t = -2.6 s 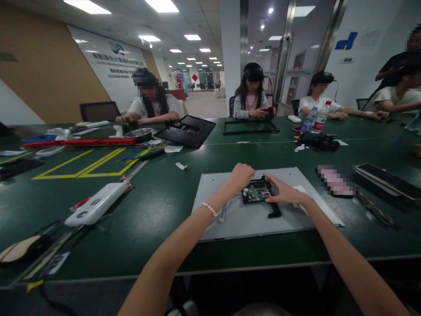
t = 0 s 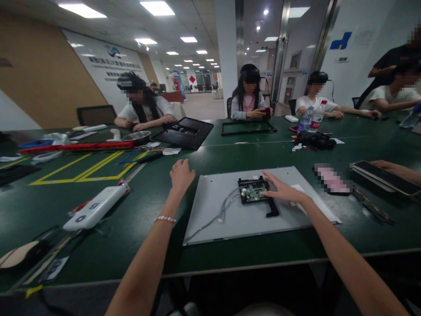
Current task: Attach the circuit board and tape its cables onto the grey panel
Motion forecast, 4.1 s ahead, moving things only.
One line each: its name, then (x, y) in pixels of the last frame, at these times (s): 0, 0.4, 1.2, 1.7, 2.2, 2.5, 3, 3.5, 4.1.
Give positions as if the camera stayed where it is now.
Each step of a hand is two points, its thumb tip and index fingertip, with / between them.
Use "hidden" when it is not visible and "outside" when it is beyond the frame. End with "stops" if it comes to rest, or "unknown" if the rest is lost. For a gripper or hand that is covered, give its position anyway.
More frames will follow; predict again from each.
long white tape strip: hidden (179, 169) (201, 183) (225, 199) (228, 206) (225, 200) (220, 204) stops
grey cable bundle: (222, 209) (222, 209) (222, 209) (230, 199) (230, 200) (230, 200) (229, 199) (229, 199) (216, 210)
left hand: (193, 169)/(189, 160) (182, 173)/(181, 169) (222, 200)/(224, 203) (229, 210)/(233, 208) (225, 210)/(229, 200) (225, 210)/(227, 200) (225, 208)/(224, 201) (225, 210)/(226, 200) (206, 181)/(201, 173)
right hand: (266, 194)/(263, 171) (265, 192)/(263, 171) (254, 197)/(247, 179) (238, 208)/(229, 204) (236, 211)/(233, 214) (236, 213)/(233, 214) (236, 213)/(232, 214) (235, 244)/(229, 221) (304, 178)/(303, 173)

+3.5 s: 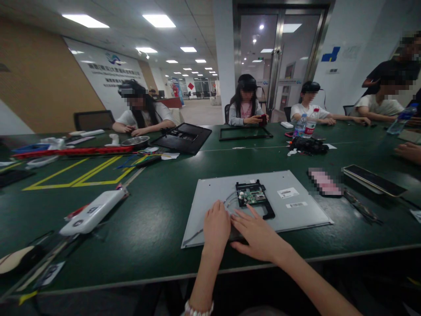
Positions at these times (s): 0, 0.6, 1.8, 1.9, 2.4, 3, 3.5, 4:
grey panel: (251, 207) (251, 207) (248, 205) (247, 205) (244, 207) (243, 206) (226, 209) (208, 208)
grey cable bundle: (228, 201) (215, 212) stops
left hand: (224, 213)/(224, 204) (205, 185)/(200, 177) (203, 189)/(200, 180) (203, 190)/(200, 181) (222, 190)/(215, 180) (321, 225)/(305, 203) (300, 226)/(288, 202) (274, 227)/(265, 202)
right hand: (233, 245)/(228, 223) (299, 181)/(298, 177) (297, 182)/(297, 178) (297, 182)/(296, 178) (296, 183)/(296, 178) (297, 183)/(295, 177) (282, 194)/(277, 185) (268, 207)/(261, 196)

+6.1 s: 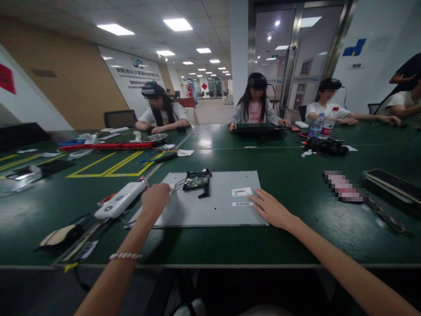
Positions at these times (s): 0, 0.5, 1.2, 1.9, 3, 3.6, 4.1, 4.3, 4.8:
grey panel: (205, 199) (205, 199) (205, 199) (218, 201) (236, 202) (249, 205) (258, 207) (260, 208) (263, 208)
long white tape strip: (205, 180) (190, 167) stops
grey cable bundle: (173, 188) (221, 202) stops
left hand: (166, 189)/(168, 191) (187, 168)/(186, 169) (169, 181)/(166, 180) (170, 180)/(165, 177) (189, 179)/(186, 186) (200, 179)/(197, 187) (206, 180)/(203, 187) (207, 180)/(205, 188) (230, 179)/(226, 168)
right hand: (255, 207)/(250, 197) (255, 206)/(250, 196) (256, 208)/(251, 196) (272, 187)/(269, 179) (291, 178)/(291, 174) (299, 180)/(302, 174) (303, 184)/(306, 178) (304, 187)/(307, 180) (296, 186)/(298, 177)

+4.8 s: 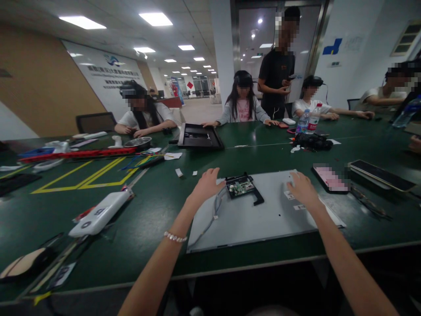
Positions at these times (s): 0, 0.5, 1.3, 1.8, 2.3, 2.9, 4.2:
circuit board in black bracket: (240, 187) (243, 186) (255, 191) (256, 193) (254, 195) stops
left hand: (223, 182)/(219, 171) (238, 199)/(234, 174) (249, 205)/(245, 177) (246, 207)/(242, 179) (236, 214)/(237, 186) (235, 216)/(237, 186) (193, 176)/(195, 175)
right hand: (289, 183)/(290, 174) (268, 181)/(263, 171) (268, 200)/(260, 176) (270, 192)/(264, 175) (270, 192)/(266, 175) (264, 205)/(259, 178) (265, 187)/(261, 175)

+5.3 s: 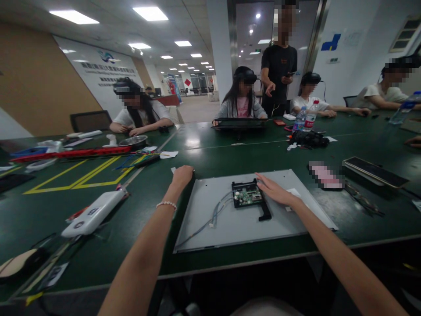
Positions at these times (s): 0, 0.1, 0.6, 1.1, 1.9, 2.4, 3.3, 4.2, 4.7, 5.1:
long white tape strip: (174, 170) (174, 170) (174, 170) (174, 170) (174, 170) (176, 175) hidden (216, 203) (221, 206) (220, 207)
grey cable bundle: (214, 214) (214, 214) (214, 214) (214, 214) (214, 214) (214, 214) (214, 214) (214, 214) (221, 205) (222, 206)
left hand: (191, 171)/(193, 173) (195, 169)/(196, 172) (234, 174)/(236, 174) (247, 183)/(247, 185) (242, 183)/(245, 179) (179, 179)/(178, 172) (194, 177)/(196, 176) (228, 209)/(228, 212) (223, 209)/(223, 207) (224, 211)/(224, 207)
right hand: (258, 185)/(254, 173) (258, 187)/(254, 173) (258, 204)/(254, 175) (258, 204)/(254, 175) (257, 205)/(255, 174) (257, 196)/(256, 173) (259, 189)/(257, 173) stops

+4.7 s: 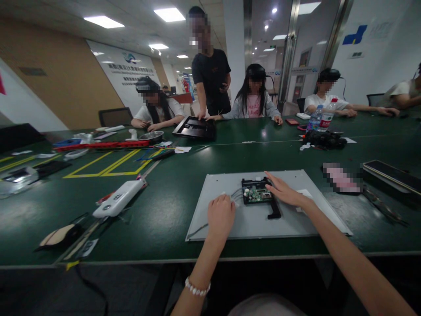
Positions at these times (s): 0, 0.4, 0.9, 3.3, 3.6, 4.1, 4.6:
left hand: (232, 202)/(232, 201) (233, 205)/(233, 201) (234, 206)/(231, 197) (186, 183)/(181, 176) (230, 204)/(225, 194) (233, 207)/(225, 195) (232, 206)/(222, 192)
right hand: (268, 187)/(265, 171) (268, 187)/(265, 172) (267, 187)/(265, 173) (274, 184)/(274, 170) (284, 184)/(287, 175) stops

